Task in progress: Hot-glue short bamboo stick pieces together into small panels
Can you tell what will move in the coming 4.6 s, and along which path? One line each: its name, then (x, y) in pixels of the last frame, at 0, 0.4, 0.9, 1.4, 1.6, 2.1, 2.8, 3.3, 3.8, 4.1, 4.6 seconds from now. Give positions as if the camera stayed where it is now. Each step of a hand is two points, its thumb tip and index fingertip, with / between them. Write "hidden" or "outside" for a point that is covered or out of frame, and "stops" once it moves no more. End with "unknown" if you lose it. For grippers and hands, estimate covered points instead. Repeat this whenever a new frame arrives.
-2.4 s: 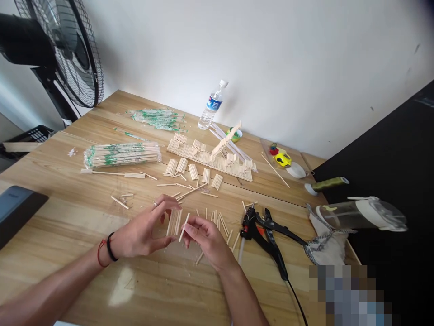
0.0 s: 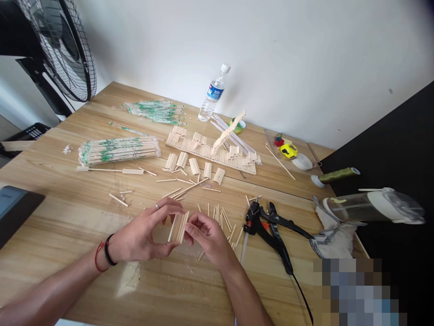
left hand: (176, 240)/(188, 216) (179, 239)/(185, 211) (182, 250)/(186, 210) (175, 238)/(189, 209) (175, 239)/(188, 211) (174, 241)/(188, 214) (174, 239)/(188, 214) (175, 240)/(188, 216) (175, 240)/(188, 220) (175, 238)/(188, 217) (179, 224)/(183, 210)
right hand: (184, 224)/(187, 230) (181, 249)/(187, 203) (179, 244)/(185, 208) (179, 245)/(185, 211) (179, 247)/(185, 212) (179, 249)/(185, 214) (177, 246)/(186, 209) (177, 246)/(186, 212) (176, 244)/(186, 213) (177, 242)/(185, 209) (177, 239)/(185, 207)

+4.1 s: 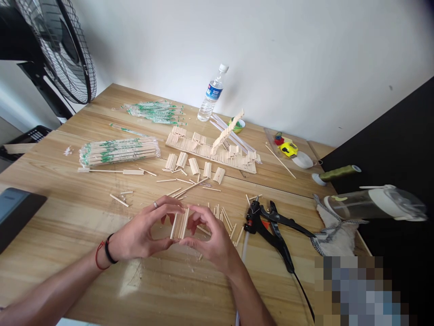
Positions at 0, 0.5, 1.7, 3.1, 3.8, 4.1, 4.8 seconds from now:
small bamboo stick panel: (179, 225) (180, 219) (178, 219) (178, 217) (167, 215) (171, 218) (177, 218)
left hand: (176, 237)/(187, 216) (179, 223)/(183, 210) (178, 218)/(173, 230) (173, 211)/(169, 227) (160, 203)/(159, 221) (166, 207)/(159, 225) (172, 213)/(161, 224)
right hand: (177, 242)/(185, 209) (178, 239)/(185, 206) (190, 221)/(190, 227) (195, 219)/(191, 223) (263, 217)/(255, 220) (302, 219)/(298, 221) (294, 226)/(290, 228)

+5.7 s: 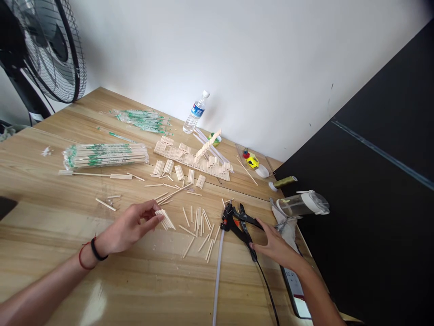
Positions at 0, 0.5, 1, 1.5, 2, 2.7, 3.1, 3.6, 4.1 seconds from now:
small bamboo stick panel: (165, 219) (163, 221) (161, 224) (165, 234) (168, 234) (164, 238) (161, 240) (161, 232) (162, 223)
black cutting pliers: (247, 220) (246, 223) (263, 214) (180, 239) (176, 237) (176, 234) (177, 233) (188, 224) (250, 198)
left hand: (165, 214)/(158, 221) (163, 212)/(155, 223) (163, 213)/(155, 226) (168, 226)/(166, 232) (168, 229)/(165, 235) (168, 248)/(164, 251) (169, 250)/(165, 252) (170, 241)/(163, 248) (170, 224)/(168, 231)
right hand: (251, 241)/(254, 218) (252, 235)/(249, 218) (259, 218)/(258, 215) (205, 235)/(191, 222) (197, 229)/(185, 217) (200, 225)/(185, 219) (198, 223)/(188, 223) (195, 216)/(198, 223) (245, 199)/(248, 198)

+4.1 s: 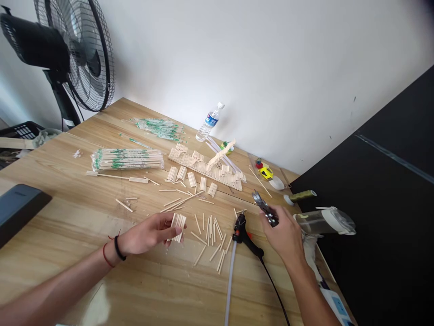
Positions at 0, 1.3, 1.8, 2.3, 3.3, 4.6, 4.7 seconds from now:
black cutting pliers: (266, 209) (263, 219) stops
left hand: (186, 228)/(183, 235) (183, 242)/(185, 211) (184, 232)/(183, 203) (184, 237)/(184, 206) (182, 244)/(187, 206) (182, 242)/(189, 208) (181, 238)/(187, 206)
right hand: (259, 210)/(263, 209) (265, 207)/(263, 209) (181, 239)/(182, 234) (189, 236)/(187, 244) (195, 228)/(191, 232) (199, 228)/(196, 241) (196, 228)/(195, 240)

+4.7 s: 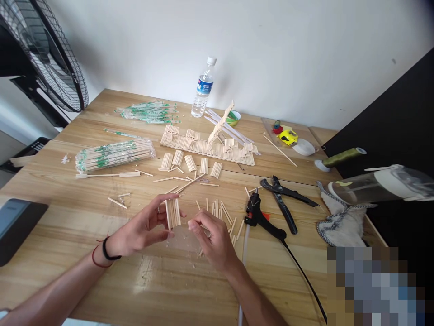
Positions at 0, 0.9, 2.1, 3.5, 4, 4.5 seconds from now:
small bamboo stick panel: (173, 214) (182, 228) (180, 222) (178, 218) (178, 219) (180, 222)
left hand: (174, 234)/(179, 197) (178, 234)/(187, 214) (177, 229)/(184, 207) (176, 237)/(182, 198) (177, 237)/(182, 201) (171, 212)/(172, 212)
right hand: (191, 220)/(191, 233) (177, 231)/(171, 227) (181, 227)/(184, 235) (192, 217)/(189, 221) (182, 228)/(189, 239) (191, 222)/(194, 234)

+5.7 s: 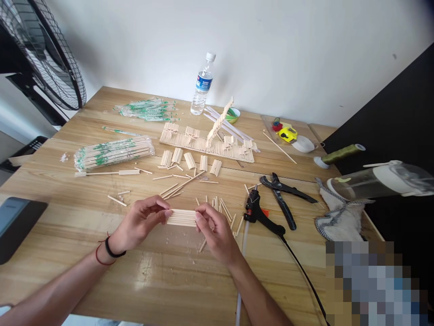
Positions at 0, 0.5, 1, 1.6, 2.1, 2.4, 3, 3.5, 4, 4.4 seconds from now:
left hand: (172, 211)/(169, 216) (175, 214)/(172, 222) (175, 216)/(169, 226) (174, 215)/(168, 225) (173, 212)/(171, 219) (173, 213)/(173, 215) (172, 214)/(172, 219) (174, 215)/(175, 214) (174, 216)/(176, 221) (174, 218)/(172, 232)
right hand: (194, 213)/(194, 222) (192, 217)/(194, 226) (189, 218)/(190, 223) (190, 217)/(191, 223) (189, 216)/(188, 218) (189, 217)/(185, 215) (191, 219)/(191, 221) stops

